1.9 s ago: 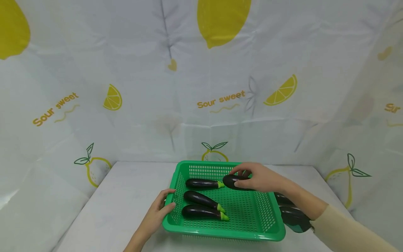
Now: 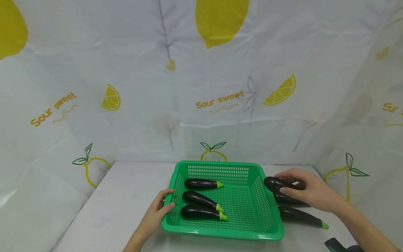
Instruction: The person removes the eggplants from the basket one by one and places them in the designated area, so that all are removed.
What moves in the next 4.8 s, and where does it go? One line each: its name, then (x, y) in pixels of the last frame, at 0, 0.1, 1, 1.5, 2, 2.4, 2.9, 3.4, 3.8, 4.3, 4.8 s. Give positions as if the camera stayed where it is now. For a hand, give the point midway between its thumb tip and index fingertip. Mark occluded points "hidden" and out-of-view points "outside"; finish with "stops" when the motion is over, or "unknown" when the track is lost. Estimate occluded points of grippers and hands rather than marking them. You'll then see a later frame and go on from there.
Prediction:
dark purple eggplant with green stem: (285, 186) (287, 188) (297, 201) (299, 207) (301, 212) (302, 217) (303, 221) (303, 224) (303, 226) stops
right hand: (284, 185) (286, 187) (292, 199) (295, 206) (297, 212) (298, 218) (297, 221) (296, 226) (295, 228) (297, 226) (293, 216)

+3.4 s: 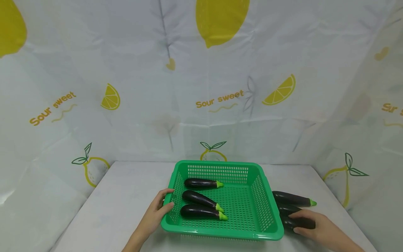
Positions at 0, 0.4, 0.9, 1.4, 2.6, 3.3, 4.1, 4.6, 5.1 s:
left hand: (179, 196) (179, 196) (179, 196) (179, 196) (179, 195) (179, 196) (177, 195) (178, 192) (198, 200)
right hand: (296, 226) (295, 228) (296, 226) (293, 216) (276, 201) (273, 201) stops

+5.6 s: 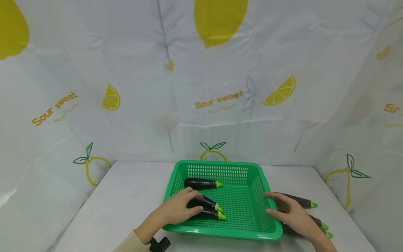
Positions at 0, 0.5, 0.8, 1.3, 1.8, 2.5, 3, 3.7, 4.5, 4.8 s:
dark purple eggplant with green stem: (203, 212) (203, 212) (203, 212) (203, 213) (205, 208) (200, 208) (194, 206) (179, 195) (161, 185) (155, 182)
left hand: (208, 204) (213, 207) (214, 212) (215, 214) (215, 209) (208, 209) (201, 206) (186, 196) (167, 186) (162, 183)

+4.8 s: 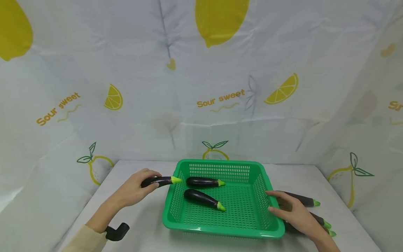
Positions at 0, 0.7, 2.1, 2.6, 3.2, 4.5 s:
dark purple eggplant with green stem: (158, 181) (152, 178) (149, 186) (149, 190) stops
left hand: (164, 182) (157, 179) (158, 186) (158, 189) (158, 182) (171, 179)

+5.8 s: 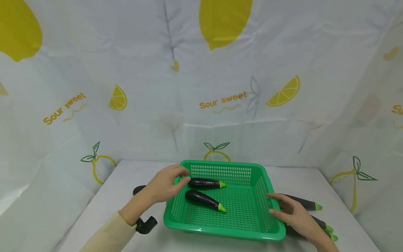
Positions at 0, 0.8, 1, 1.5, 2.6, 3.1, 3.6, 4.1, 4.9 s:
dark purple eggplant with green stem: (205, 200) (205, 200) (205, 200) (205, 200) (205, 200) (205, 200) (206, 197) (207, 188) (202, 184)
left hand: (194, 179) (214, 176) (216, 177) (220, 179) (221, 199) (220, 206) (222, 203) (222, 192) (216, 188)

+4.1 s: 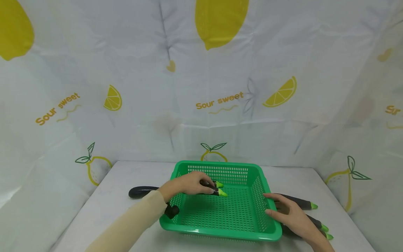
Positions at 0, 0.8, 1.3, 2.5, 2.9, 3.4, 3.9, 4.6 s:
dark purple eggplant with green stem: (204, 189) (199, 185) (192, 185) (166, 182) (156, 180) (147, 179) (145, 185) (145, 192)
left hand: (219, 193) (212, 188) (205, 187) (177, 183) (168, 181) (158, 181) (156, 186) (159, 195)

